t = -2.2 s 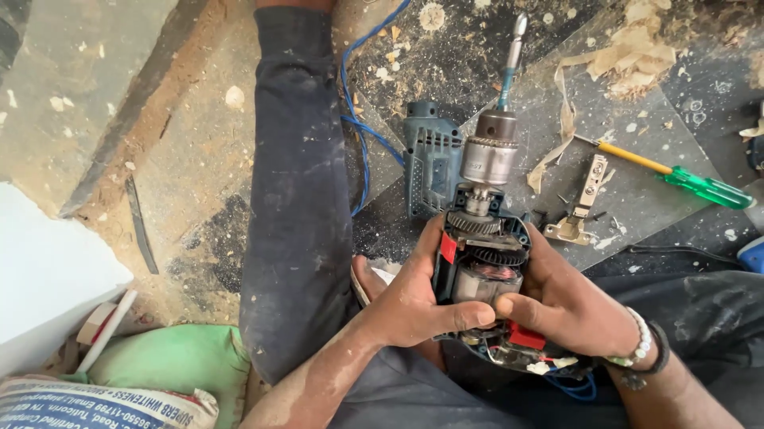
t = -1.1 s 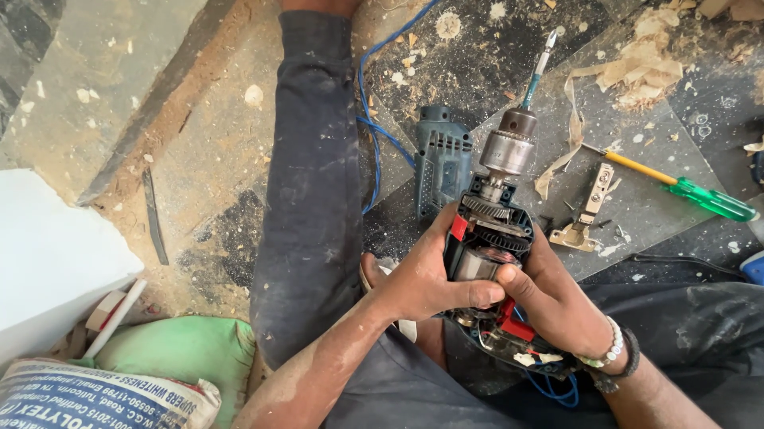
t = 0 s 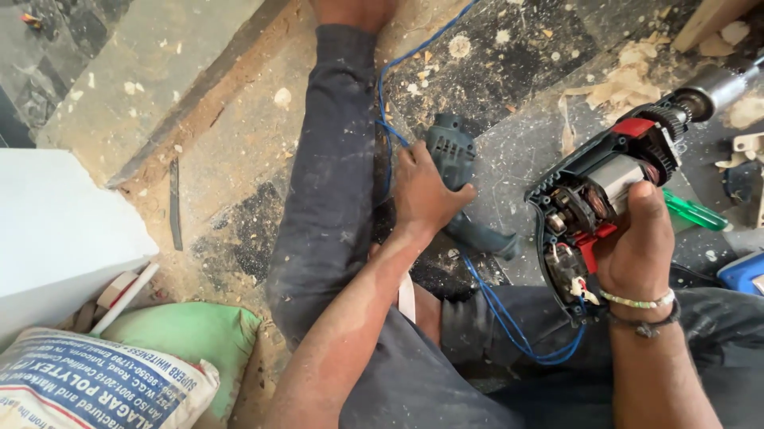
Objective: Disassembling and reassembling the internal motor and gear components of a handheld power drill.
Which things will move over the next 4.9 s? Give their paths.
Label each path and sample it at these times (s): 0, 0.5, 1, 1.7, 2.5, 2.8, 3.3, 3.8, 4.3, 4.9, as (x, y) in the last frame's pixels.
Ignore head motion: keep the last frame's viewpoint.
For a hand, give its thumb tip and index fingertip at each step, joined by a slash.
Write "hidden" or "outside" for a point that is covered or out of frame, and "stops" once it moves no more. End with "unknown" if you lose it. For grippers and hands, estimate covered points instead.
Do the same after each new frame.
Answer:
opened power drill with exposed motor: (621, 173) (580, 188) (511, 131) (509, 127) (492, 128) (488, 128) (486, 130) (483, 132) (484, 138) (489, 140)
teal drill housing half: (451, 185) (404, 187) (386, 185) (376, 211) (393, 167) (403, 151) (410, 150) (410, 150) (410, 152) (402, 144)
left hand: (469, 185)/(420, 143) (362, 181)/(427, 115) (353, 175)/(415, 123) (342, 196)/(404, 130) (380, 143)/(406, 123) (389, 129)/(408, 116) (397, 133)/(419, 116) (397, 132)/(418, 121) (398, 132)/(417, 120) (408, 118)/(412, 136)
right hand: (648, 190)/(620, 178) (595, 203)/(581, 184) (524, 133)/(524, 127) (515, 128)/(502, 146) (569, 131)/(577, 114) (583, 111)/(584, 69) (578, 107)/(574, 71) (580, 106)/(575, 71) (577, 106)/(579, 86) (575, 123)/(580, 101)

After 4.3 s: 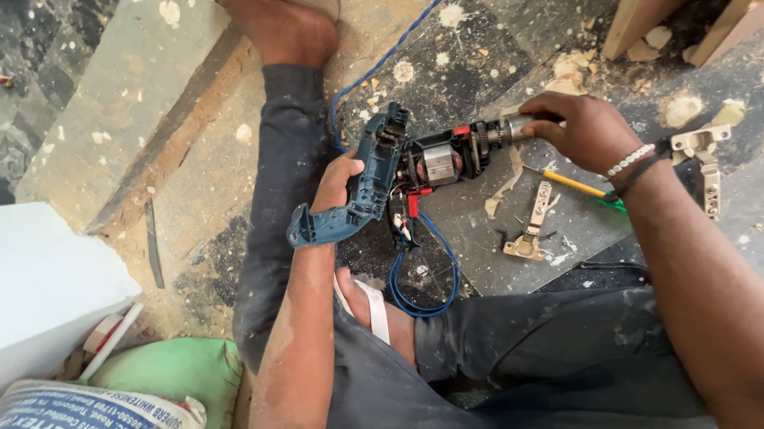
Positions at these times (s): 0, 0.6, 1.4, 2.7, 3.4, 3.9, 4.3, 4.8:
opened power drill with exposed motor: (443, 162) (448, 163) (484, 161) (483, 164) (445, 173) (444, 177) (445, 181) (430, 179)
teal drill housing half: (371, 181) (367, 174) (351, 163) (355, 156) (338, 173) stops
left hand: (358, 162)/(378, 149) (367, 148)/(373, 165) (352, 139)/(362, 167) (352, 135)/(369, 161) (344, 155)/(347, 175) (337, 142)/(346, 162) (343, 152)/(350, 166) (336, 152)/(352, 162)
right hand: (525, 128)/(526, 109) (527, 143)/(528, 123) (555, 90)/(557, 111) (567, 126)/(555, 133) (517, 167)/(520, 127) (517, 186)/(534, 134) (529, 153)/(531, 149) (508, 183)/(518, 143)

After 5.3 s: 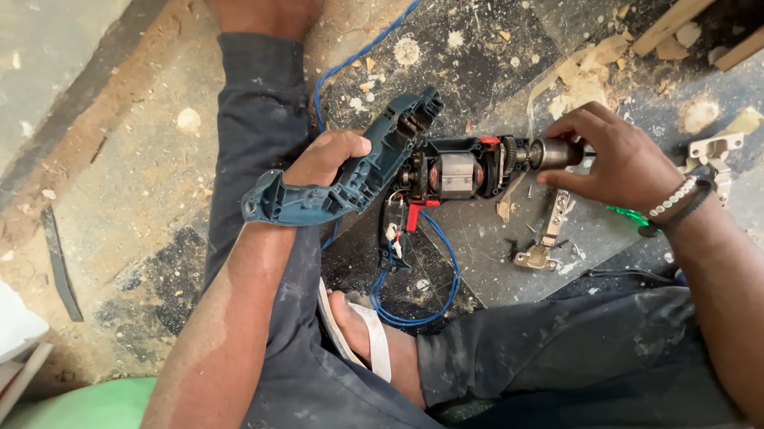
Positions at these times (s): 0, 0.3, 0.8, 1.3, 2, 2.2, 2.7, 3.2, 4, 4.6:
teal drill housing half: (365, 169) (362, 168) (362, 169) (358, 169) (357, 169) (356, 169) (360, 170) (359, 173) (372, 185) (373, 177)
left hand: (363, 141)/(376, 154) (362, 141)/(374, 154) (360, 141)/(372, 151) (357, 141)/(371, 153) (356, 140)/(370, 154) (356, 141)/(374, 151) (358, 142)/(373, 153) (363, 149)/(381, 148) (383, 176)/(395, 134) (379, 153)/(389, 138)
right hand: (543, 184)/(554, 136) (543, 179)/(546, 140) (537, 178)/(557, 137) (535, 183)/(539, 136) (531, 174)/(536, 128) (536, 177)/(539, 134) (540, 189)/(543, 126) (570, 171)/(569, 141) stops

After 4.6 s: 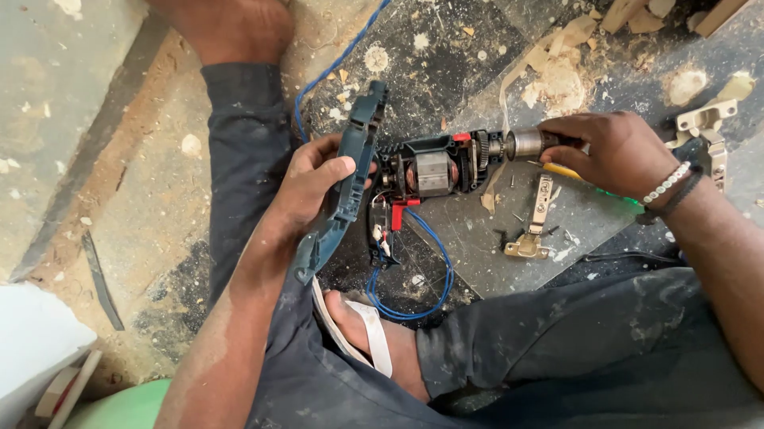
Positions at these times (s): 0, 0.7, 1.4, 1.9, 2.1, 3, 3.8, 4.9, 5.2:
opened power drill with exposed motor: (437, 172) (436, 173) (434, 176) (436, 178) (439, 194) (438, 198) (443, 239) (453, 337) (464, 338)
teal drill housing half: (350, 185) (352, 188) (349, 186) (348, 189) (286, 190) (371, 82) stops
left hand: (349, 163)/(363, 147) (353, 166)/(366, 155) (348, 166)/(364, 153) (346, 170)/(359, 154) (285, 164)/(295, 138) unknown
right hand: (542, 160)/(542, 129) (538, 152)/(541, 122) (524, 185)/(534, 130) (531, 131)/(537, 93) (533, 207)/(547, 143) (529, 200)/(547, 149) (569, 241)/(578, 228) outside/(676, 337) (658, 409)/(733, 323)

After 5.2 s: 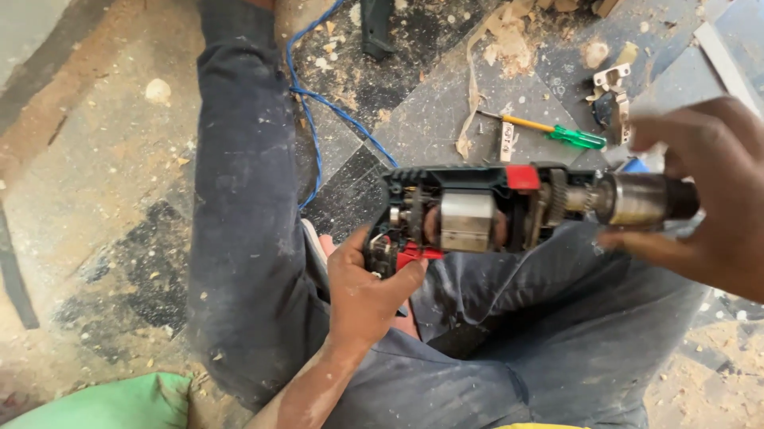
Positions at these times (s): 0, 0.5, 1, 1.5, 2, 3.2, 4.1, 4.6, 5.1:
opened power drill with exposed motor: (475, 219) (521, 263) (489, 253) (472, 260) (456, 251) (460, 254) (473, 263) (475, 239) (448, 155)
left hand: (422, 261)/(412, 246) (406, 261)/(439, 239) (373, 229)/(461, 235) (367, 234)/(459, 240) (350, 236)/(447, 242) (356, 226)/(457, 234) (368, 234)/(465, 240) (375, 221)/(471, 230) (421, 184)/(408, 157)
right hand: (613, 228)/(644, 150) (606, 255)/(594, 204) unknown

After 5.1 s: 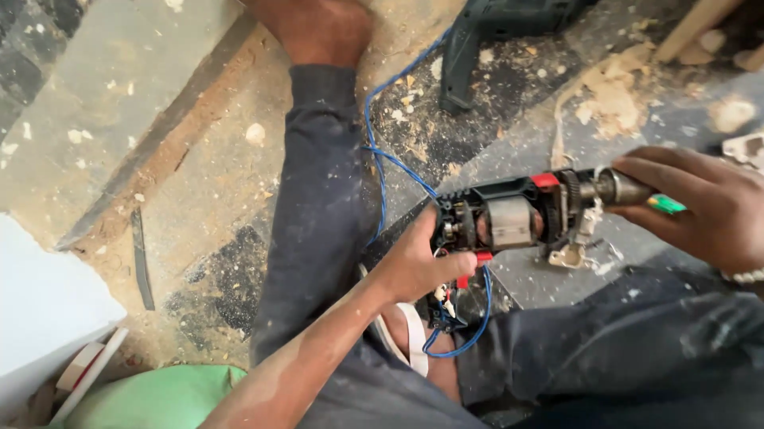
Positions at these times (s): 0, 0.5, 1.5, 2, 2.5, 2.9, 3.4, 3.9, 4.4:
opened power drill with exposed motor: (513, 220) (527, 214) (505, 199) (500, 199) (506, 197) (520, 188) (522, 198) (518, 194) (515, 196)
left hand: (471, 257)/(467, 214) (472, 246)/(465, 180) (474, 233)/(442, 188) (480, 229)/(444, 188) (476, 241)/(442, 182) (481, 239)/(451, 185) (475, 238)/(449, 182) stops
right hand: (619, 216)/(620, 162) (621, 213)/(621, 167) (581, 198)/(585, 159) (577, 198)/(585, 161) (580, 197)/(589, 154) (517, 263)/(505, 244) (500, 246)/(493, 244) (498, 238)/(487, 235) (491, 238)/(481, 234)

